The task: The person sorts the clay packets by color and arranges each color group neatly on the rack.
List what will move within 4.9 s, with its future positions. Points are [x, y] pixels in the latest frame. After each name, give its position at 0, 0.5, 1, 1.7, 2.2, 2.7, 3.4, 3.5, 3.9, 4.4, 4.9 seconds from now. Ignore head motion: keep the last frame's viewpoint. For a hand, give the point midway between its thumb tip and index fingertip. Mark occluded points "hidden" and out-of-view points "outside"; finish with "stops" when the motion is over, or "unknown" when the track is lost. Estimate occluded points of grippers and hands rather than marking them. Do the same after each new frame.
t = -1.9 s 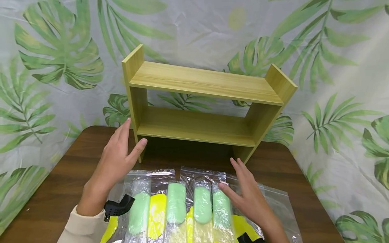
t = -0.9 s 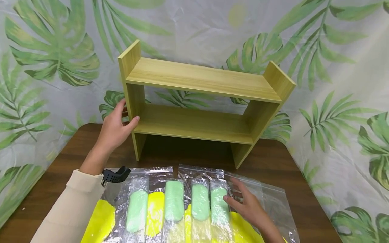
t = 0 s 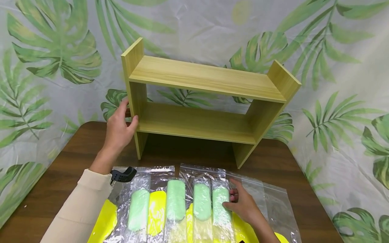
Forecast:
green clay packet: [221, 206] [221, 206] [220, 206] [221, 205] [223, 200] [228, 192] [233, 179] [235, 175] [246, 160] [245, 148] [251, 130]
right hand: [227, 190] [227, 193] [227, 193] [224, 197] [226, 188] [228, 183] [234, 174] [236, 172] [246, 155] [245, 149] [249, 135]

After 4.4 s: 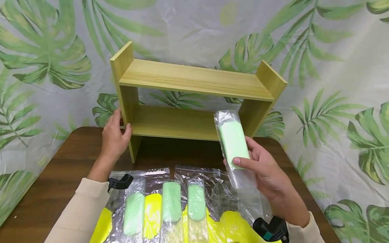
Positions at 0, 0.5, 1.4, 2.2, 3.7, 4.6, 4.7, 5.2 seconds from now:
green clay packet: [235, 146] [239, 129] [243, 103] [248, 93] [243, 83] [240, 81] stops
right hand: [235, 147] [239, 134] [251, 107] [260, 101] [253, 97] [249, 93] [251, 94] [266, 108]

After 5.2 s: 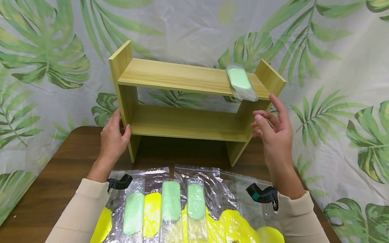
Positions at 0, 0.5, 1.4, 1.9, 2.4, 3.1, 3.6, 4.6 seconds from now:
right hand: [265, 107] [251, 131] [215, 173] [208, 188] [203, 192] [201, 196] [201, 194] [207, 194]

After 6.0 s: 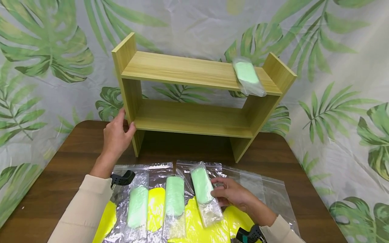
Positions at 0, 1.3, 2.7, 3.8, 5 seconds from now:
green clay packet: [202, 187] [205, 159] [213, 119] [224, 101] [227, 89]
right hand: [212, 187] [215, 162] [225, 126] [237, 109] [245, 103]

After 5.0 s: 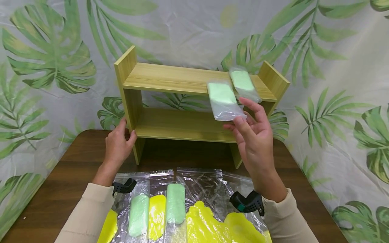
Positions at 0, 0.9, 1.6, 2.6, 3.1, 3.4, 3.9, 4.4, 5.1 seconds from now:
green clay packet: [222, 95] [216, 85] [214, 80] stops
right hand: [240, 109] [228, 101] [228, 97] [229, 96] [234, 107] [227, 123] [209, 155] [197, 177] [184, 190]

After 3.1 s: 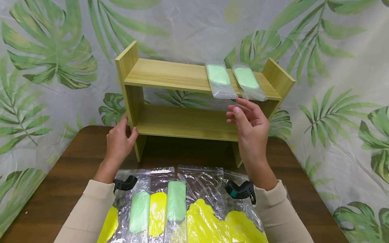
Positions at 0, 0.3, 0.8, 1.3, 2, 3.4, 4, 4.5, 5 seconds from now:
green clay packet: [176, 202] [176, 202] [176, 202] [176, 202] [176, 202] [175, 199] [176, 202] [184, 198] [184, 197]
right hand: [237, 105] [229, 121] [211, 153] [198, 175] [185, 188] [180, 186] [179, 193] [192, 185] [186, 188]

